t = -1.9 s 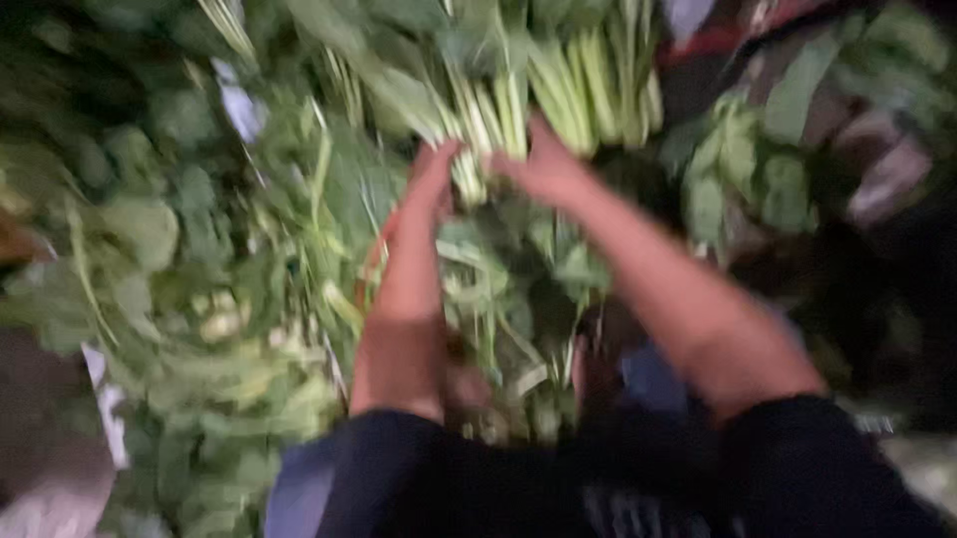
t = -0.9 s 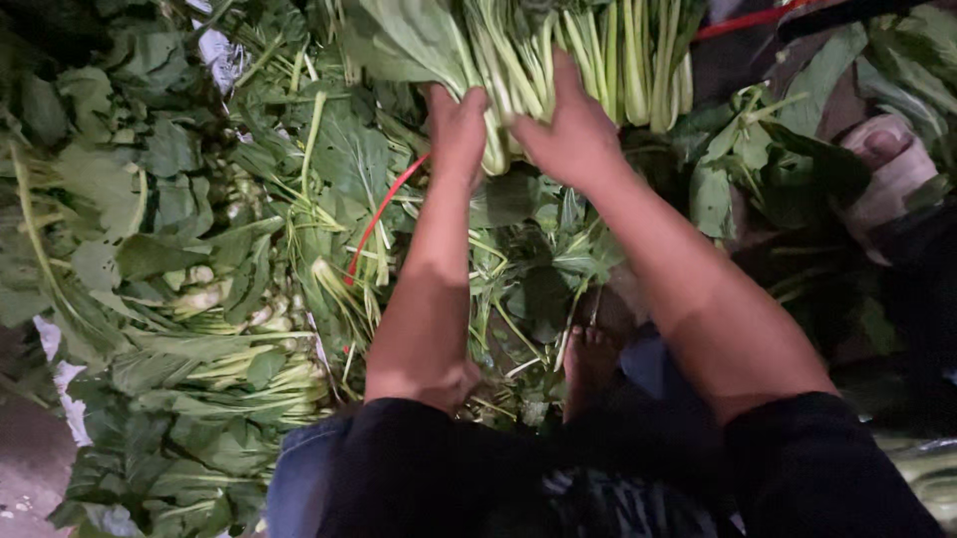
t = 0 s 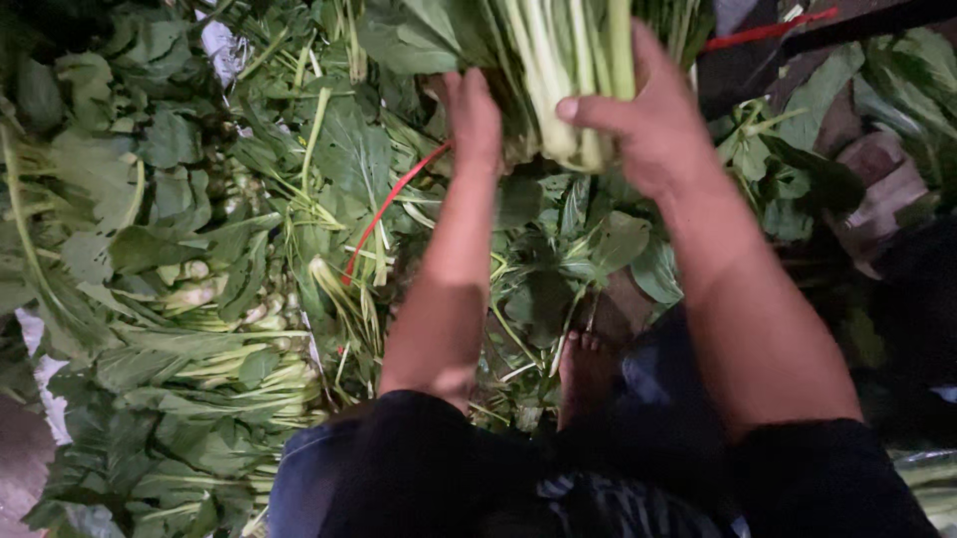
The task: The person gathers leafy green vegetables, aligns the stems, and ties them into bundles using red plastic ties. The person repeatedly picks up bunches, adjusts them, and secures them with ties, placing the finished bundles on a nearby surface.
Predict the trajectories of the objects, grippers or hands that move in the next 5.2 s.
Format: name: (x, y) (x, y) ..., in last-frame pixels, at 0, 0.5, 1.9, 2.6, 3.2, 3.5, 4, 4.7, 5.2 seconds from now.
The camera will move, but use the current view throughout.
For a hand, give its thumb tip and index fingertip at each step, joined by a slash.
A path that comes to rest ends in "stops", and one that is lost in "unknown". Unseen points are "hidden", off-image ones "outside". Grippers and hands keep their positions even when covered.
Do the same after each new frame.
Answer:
bunch of leafy greens with pale stems: (556, 63) (510, 71) (504, 53) (495, 70) stops
bunch of leafy greens with thick pale stalks: hidden hidden hidden hidden hidden hidden (345, 300) outside (263, 494)
left hand: (471, 51)/(461, 29) (462, 76)/(425, 44) (518, 76)/(426, 58) (496, 58)/(418, 42) (317, 265)/(323, 264) (362, 356)/(398, 341) (392, 336)/(433, 321) outside (273, 475)/(272, 448)
right hand: (547, 109)/(587, 20) (520, 120)/(577, 43) (573, 84)/(606, 46) (558, 136)/(605, 72) (441, 253)/(417, 228) (342, 305)/(332, 294) (360, 289)/(347, 265) (417, 281)/(398, 272) (322, 396)/(300, 368)

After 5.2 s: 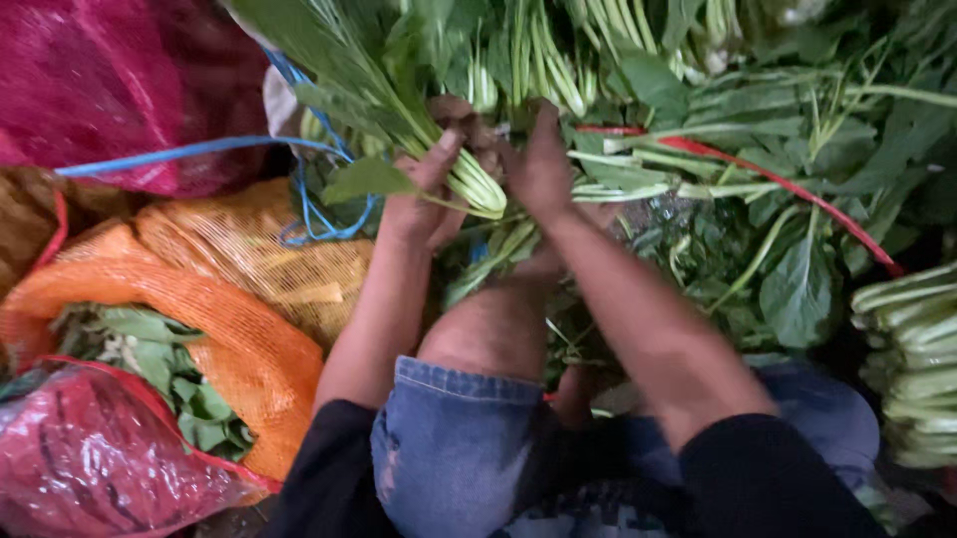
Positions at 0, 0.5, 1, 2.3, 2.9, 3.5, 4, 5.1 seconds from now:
bunch of leafy greens with thick pale stalks: (396, 120) (410, 97) (323, 124) (380, 67) (400, 95) (470, 92) (505, 94) (547, 98)
left hand: (441, 136)/(459, 111) (382, 154)/(463, 96) (479, 131)/(461, 101) (476, 135)/(487, 92) (455, 149)/(468, 77) (515, 122)/(555, 101) (550, 159)/(567, 133) (562, 155)/(588, 136)
right hand: (498, 134)/(532, 93) (566, 140)/(567, 124) (625, 115)/(652, 61) (619, 104)/(647, 64) (657, 69)/(649, 53) outside (601, 158)/(609, 122) (624, 188)/(634, 146)

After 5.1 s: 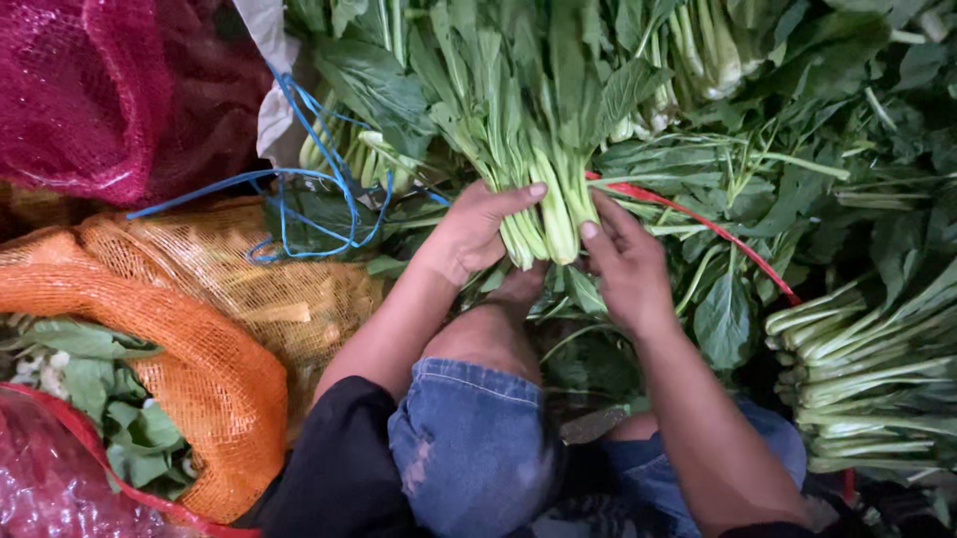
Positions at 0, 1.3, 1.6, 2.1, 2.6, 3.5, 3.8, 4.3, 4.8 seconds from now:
bunch of leafy greens with thick pale stalks: (523, 142) (555, 133) (552, 124) (522, 116) (505, 126) (497, 123) (492, 129) (493, 122) (489, 102)
left hand: (537, 191)/(558, 176) (566, 174)/(593, 174) (558, 176)/(589, 163) (533, 187)/(558, 143) (516, 197)/(543, 162) (504, 195)/(534, 163) (503, 197)/(533, 172) (500, 192)/(531, 165) (495, 182)/(532, 143)
right hand: (587, 224)/(593, 189) (564, 299)/(571, 288) (601, 366)/(605, 346) (687, 88)/(767, 26) (682, 88)/(778, 37) (669, 87)/(761, 2) (672, 54)/(743, 8) (680, 46)/outside outside

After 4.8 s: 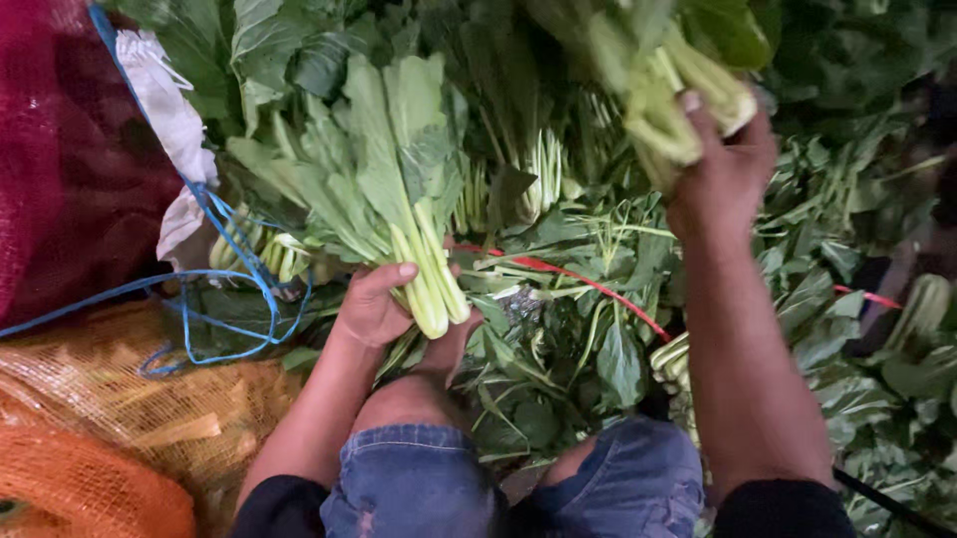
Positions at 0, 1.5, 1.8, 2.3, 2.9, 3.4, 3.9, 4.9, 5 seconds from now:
bunch of leafy greens with thick pale stalks: (396, 202) (479, 160) (497, 160) (493, 143) (516, 124) (501, 143) (509, 152) (517, 133) (516, 128)
left hand: (409, 270)/(437, 233) (479, 203)/(496, 203) (484, 200)/(507, 203) (491, 185)/(511, 186) (508, 173)/(534, 177) (498, 183)/(522, 192) (484, 193)/(509, 194) (487, 160)/(516, 164) (489, 163)/(517, 167)
right hand: (685, 107)/(710, 78) (609, 222)/(554, 207) (582, 227)/(538, 222) (582, 194)/(578, 206) (598, 183)/(604, 181) (752, 173)/(749, 200) (600, 223)/(588, 216) (598, 142)/(578, 154) (585, 150)/(573, 153)

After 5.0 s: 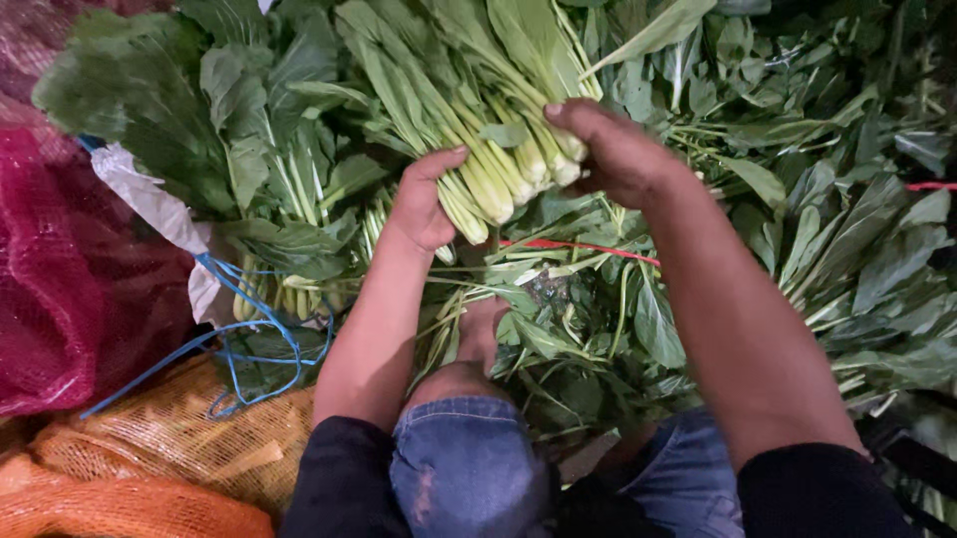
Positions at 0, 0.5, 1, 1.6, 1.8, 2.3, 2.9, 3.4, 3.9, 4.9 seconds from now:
bunch of leafy greens with thick pale stalks: (478, 108) (474, 123) (472, 146) (532, 126) (623, 183) (761, 376) (797, 337) (784, 334) (799, 333) (802, 329)
left hand: (462, 152)/(494, 147) (463, 170)/(492, 170) (463, 188)/(487, 187) (392, 286)/(397, 216) (474, 278)/(495, 252) (733, 419)/(711, 384) (799, 313)/(761, 321) (781, 318)/(754, 302) (784, 310)/(768, 247) (788, 314)/(764, 238)
right hand: (550, 113)/(550, 116) (513, 159)/(510, 161) (512, 168)/(527, 162) (657, 274)/(665, 68) (760, 404)/(714, 235) (756, 460)/(756, 401) (817, 355)/(831, 359) (785, 355)/(815, 373) (787, 364)/(807, 369) (780, 403)/(808, 399)

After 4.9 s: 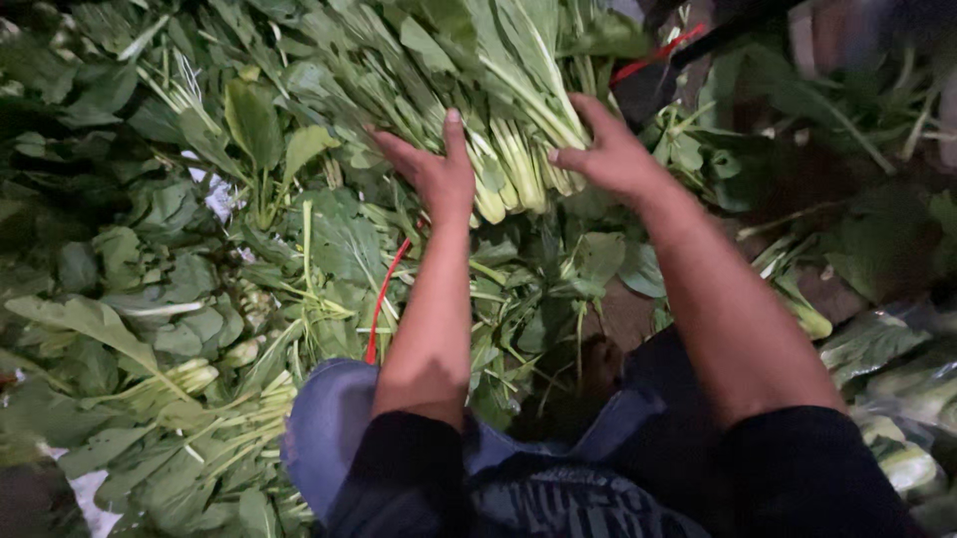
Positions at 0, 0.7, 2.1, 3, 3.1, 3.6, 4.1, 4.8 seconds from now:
bunch of leafy greens with thick pale stalks: (471, 97) (468, 102) (469, 97) (447, 98) (449, 104) (462, 101) (451, 78) (447, 92)
left hand: (453, 110)/(363, 125) (447, 115)/(348, 122) (472, 120)/(365, 110) (383, 118)/(369, 114) (378, 121)/(372, 120) (444, 127)/(348, 121) (473, 145)/(362, 134) (474, 148)/(381, 124)
right hand: (550, 154)/(568, 90) (540, 134)/(569, 74) (557, 114)/(594, 75) (459, 204)/(490, 141) (461, 202)/(486, 142) (600, 133)/(612, 123) (567, 29)/outside (706, 60)/(714, 57)

